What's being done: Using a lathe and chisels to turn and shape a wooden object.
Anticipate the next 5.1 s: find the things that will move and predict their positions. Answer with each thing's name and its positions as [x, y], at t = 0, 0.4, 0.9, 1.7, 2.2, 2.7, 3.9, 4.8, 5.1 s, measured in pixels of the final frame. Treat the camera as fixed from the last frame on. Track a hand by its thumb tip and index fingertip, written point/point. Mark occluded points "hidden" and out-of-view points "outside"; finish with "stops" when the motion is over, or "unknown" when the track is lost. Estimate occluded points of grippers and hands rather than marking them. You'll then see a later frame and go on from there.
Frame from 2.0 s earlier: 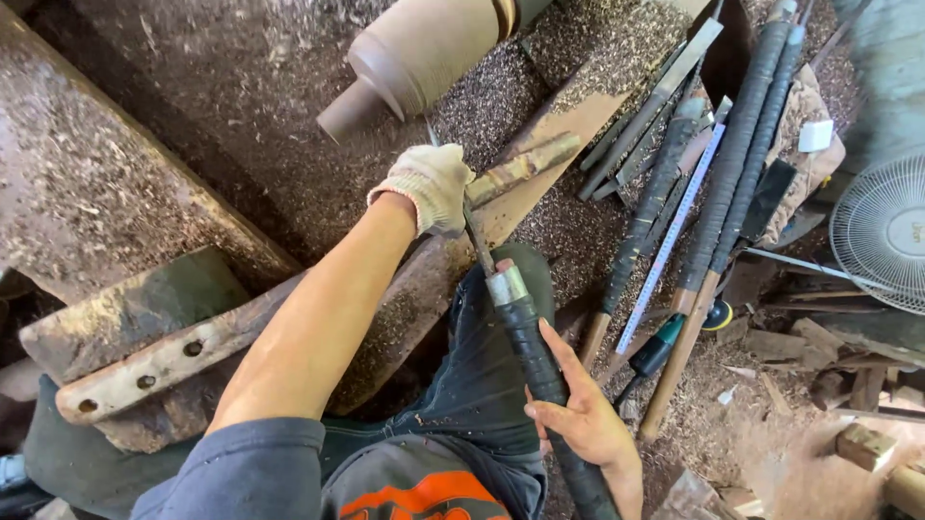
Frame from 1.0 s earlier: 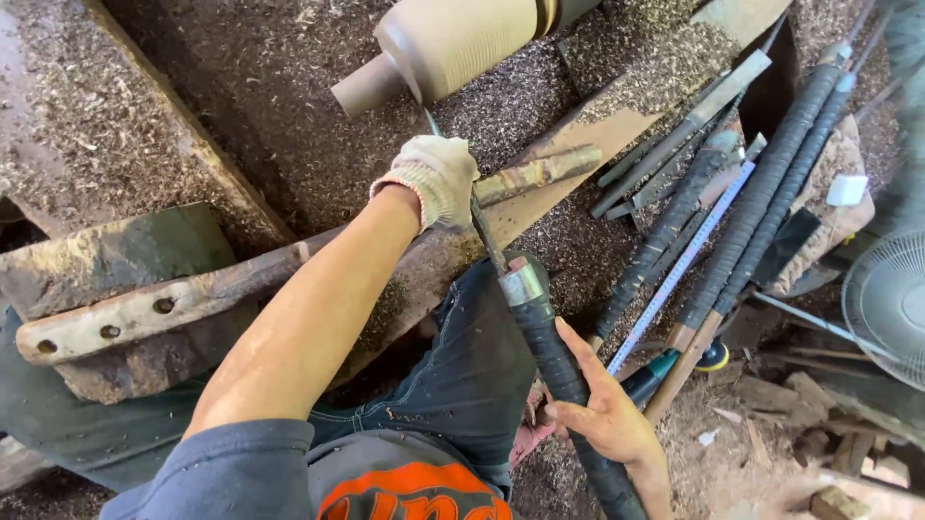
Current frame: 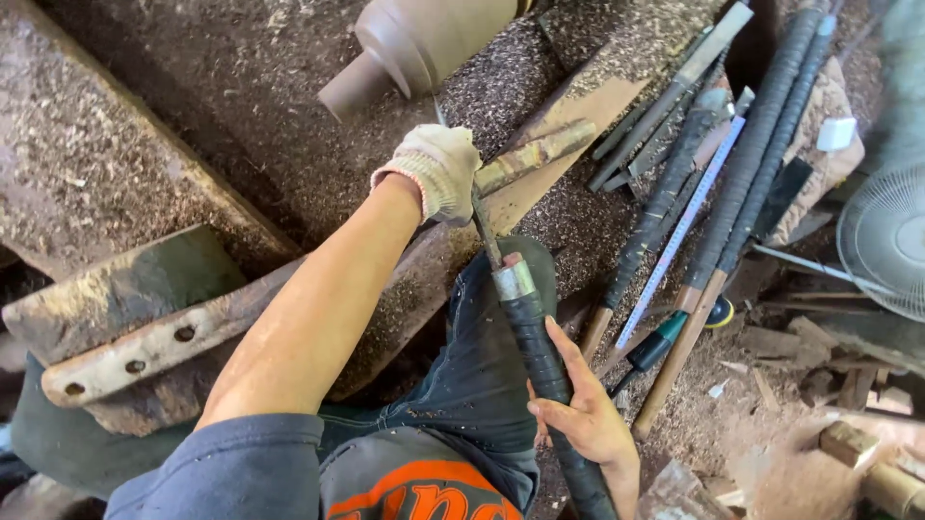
long turning chisel with black-wrapped handle: [520, 302] [541, 291] [556, 285] [516, 303] [539, 290] [560, 276] [515, 308] [560, 278] [570, 270]
left hand: [451, 203]/[449, 184] [453, 209]/[443, 192] [461, 206]/[453, 187] [454, 206]/[454, 183] [452, 200]/[449, 183] [466, 202]/[454, 182] [459, 215]/[460, 183] [470, 210]/[458, 180] [474, 208]/[460, 181]
right hand: [531, 410]/[550, 324] [567, 396]/[570, 310] [586, 383]/[587, 297] [524, 412]/[546, 326] [566, 397]/[572, 310] [604, 377]/[593, 292] [521, 418]/[546, 333] [605, 382]/[596, 296] [620, 371]/[606, 287]

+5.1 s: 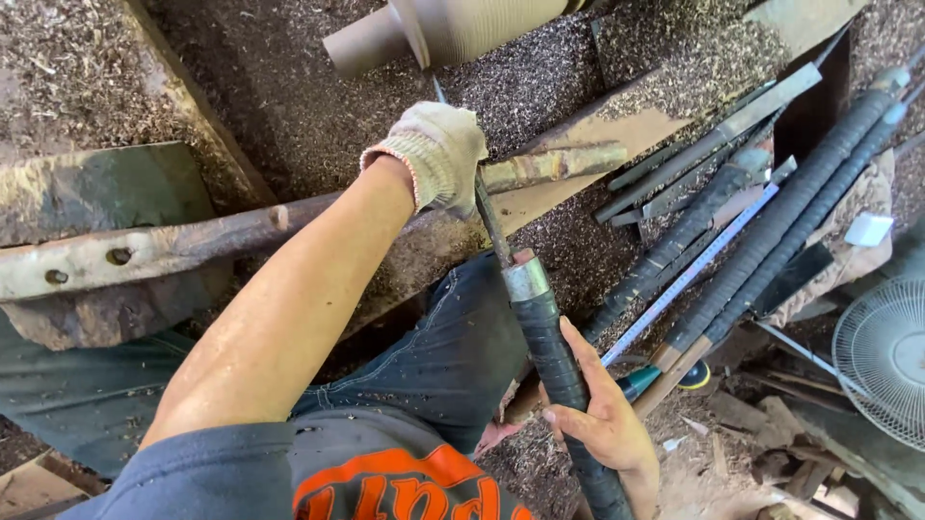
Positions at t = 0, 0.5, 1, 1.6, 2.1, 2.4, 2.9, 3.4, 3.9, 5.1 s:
long turning chisel with black-wrapped handle: [532, 298] [530, 311] [459, 333] [452, 332] [479, 329] [492, 328] [501, 324] [484, 333] [445, 340] [500, 325]
left hand: [453, 203]/[447, 170] [462, 195]/[475, 167] [441, 215]/[443, 192] [422, 213]/[424, 194] [431, 215]/[437, 196] [437, 220]/[440, 195] [436, 226]/[430, 199] [425, 224]/[426, 202] [419, 222]/[428, 195] [441, 228]/[437, 198]
right hand: [549, 417]/[564, 325] [544, 440]/[570, 337] [421, 468]/[478, 377] [422, 459]/[474, 372] [471, 458]/[504, 366] [492, 456]/[517, 361] [511, 448]/[529, 355] [481, 464]/[511, 368] [410, 464]/[465, 378] [508, 455]/[530, 361]

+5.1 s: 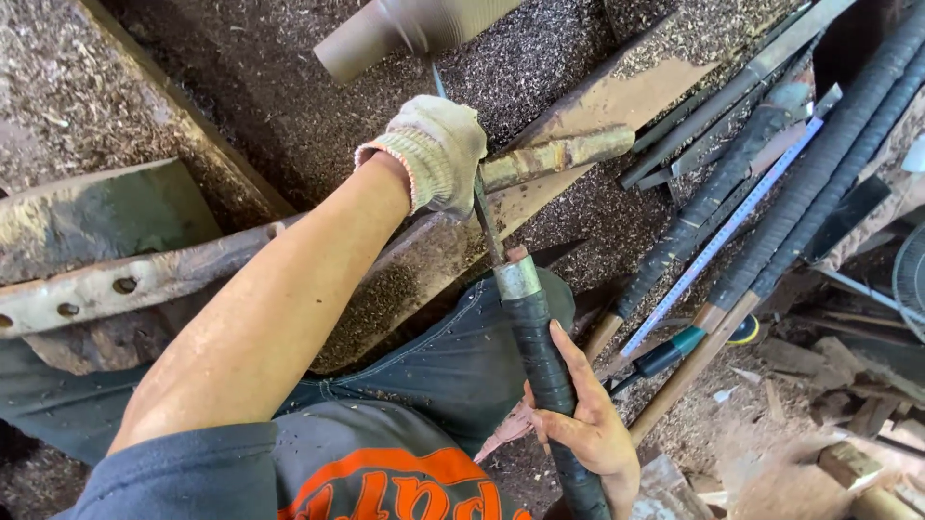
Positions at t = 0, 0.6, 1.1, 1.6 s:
long turning chisel with black-wrapped handle: [522, 295] [534, 287] [521, 294] [493, 295]
right hand: [540, 424]/[557, 330] [559, 411]/[567, 316] [535, 423]/[555, 328] [477, 426]/[521, 339]

